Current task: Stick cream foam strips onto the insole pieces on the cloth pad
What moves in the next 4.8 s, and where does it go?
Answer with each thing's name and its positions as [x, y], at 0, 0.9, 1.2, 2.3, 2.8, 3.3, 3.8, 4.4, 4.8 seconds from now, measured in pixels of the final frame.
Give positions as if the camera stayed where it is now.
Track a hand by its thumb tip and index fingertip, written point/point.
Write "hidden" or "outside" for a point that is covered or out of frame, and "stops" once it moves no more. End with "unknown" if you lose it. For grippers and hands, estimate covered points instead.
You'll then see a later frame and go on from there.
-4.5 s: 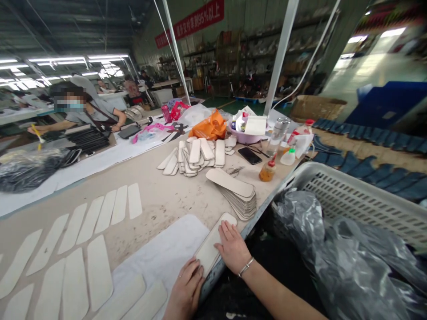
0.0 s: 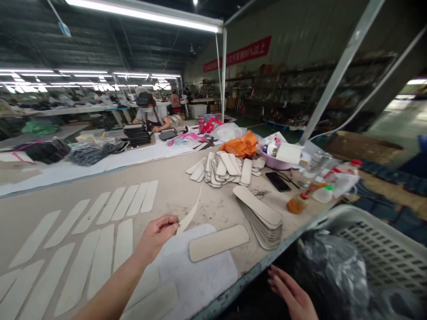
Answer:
cream foam strip: [190, 214] [218, 241] stops
left hand: [177, 224]/[176, 230] [193, 244]/[189, 248] [195, 241]/[192, 248] [189, 247]/[190, 243] [192, 255]/[197, 257] stops
right hand: [272, 275]/[266, 265] [248, 237]/[248, 236] [247, 234]/[248, 235] [246, 235]/[248, 236] [246, 234]/[246, 235] [248, 233]/[247, 235] [248, 233]/[248, 235] [249, 237]/[247, 234] [213, 253]/[217, 232]

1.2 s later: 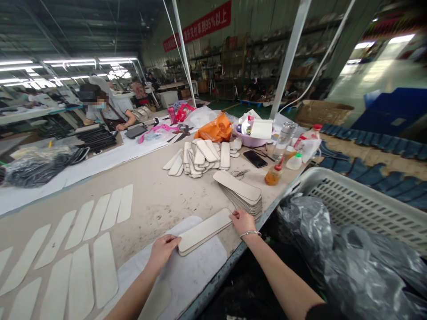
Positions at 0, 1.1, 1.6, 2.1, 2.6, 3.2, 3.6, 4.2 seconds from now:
left hand: [180, 237]/[179, 244] [176, 244]/[177, 240] [179, 252]/[185, 252] [179, 253]/[185, 251] [178, 254]/[184, 251] [178, 253]/[184, 253] [179, 253]/[184, 254] [179, 251]/[181, 255]
right hand: [232, 216]/[233, 216] [231, 217]/[233, 217] [232, 216]/[232, 216] [233, 214]/[232, 216] [232, 214]/[233, 216] [234, 218]/[232, 215] [199, 243]/[202, 222] [221, 234]/[227, 214]

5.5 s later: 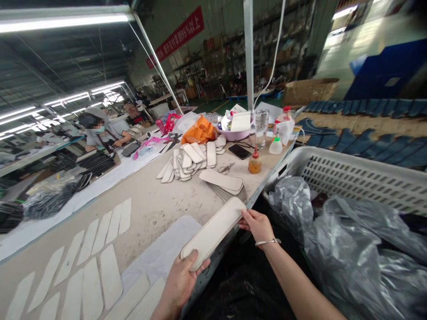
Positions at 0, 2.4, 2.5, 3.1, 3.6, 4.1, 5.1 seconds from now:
beige insole piece: [213, 235] [222, 182] stops
cream foam strip: [125, 216] [125, 216] [125, 216] [125, 214] [174, 242] [192, 250] [202, 234]
left hand: [197, 250]/[194, 240] [144, 228]/[142, 229] [129, 229]/[126, 228] [128, 224]/[126, 225] [136, 260]/[137, 266] [151, 266]/[150, 276] [170, 246]/[169, 254]

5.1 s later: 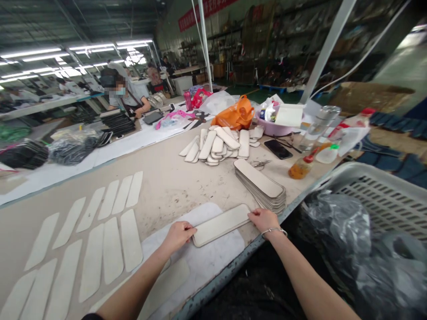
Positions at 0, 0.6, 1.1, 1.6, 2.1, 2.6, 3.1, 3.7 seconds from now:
cream foam strip: [222, 224] [220, 225] [221, 225] [220, 226] [221, 226] [221, 227] [218, 228] [213, 230]
left hand: [194, 230]/[191, 237] [194, 231]/[192, 237] [195, 230]/[192, 235] [195, 231]/[193, 235] [195, 231]/[193, 235] [195, 231]/[193, 235] [194, 231]/[193, 229] [250, 246]/[238, 222]
right hand: [250, 215]/[250, 218] [251, 215]/[251, 219] [251, 215]/[251, 218] [251, 215]/[252, 219] [251, 216]/[252, 218] [250, 214]/[253, 211] [223, 236]/[226, 215] [241, 230]/[240, 213]

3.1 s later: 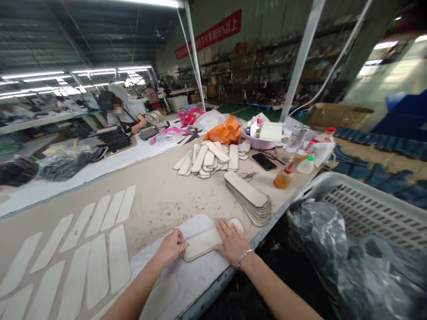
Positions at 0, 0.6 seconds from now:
left hand: [186, 244]/[185, 242] [239, 256]/[228, 232]
right hand: [214, 248]/[218, 226] [233, 241]/[232, 224]

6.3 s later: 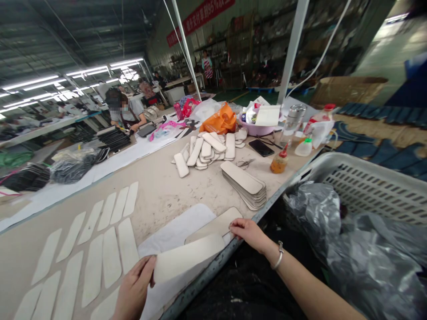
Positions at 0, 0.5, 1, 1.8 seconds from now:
cream foam strip: [189, 257] [192, 257] [202, 245] [212, 232]
left hand: [154, 258]/[157, 263] [148, 261]/[152, 257] [165, 249]/[169, 257] [183, 240]/[187, 247]
right hand: [230, 229]/[230, 232] [224, 237]/[222, 243] [234, 227]/[233, 222] [234, 213]/[240, 214]

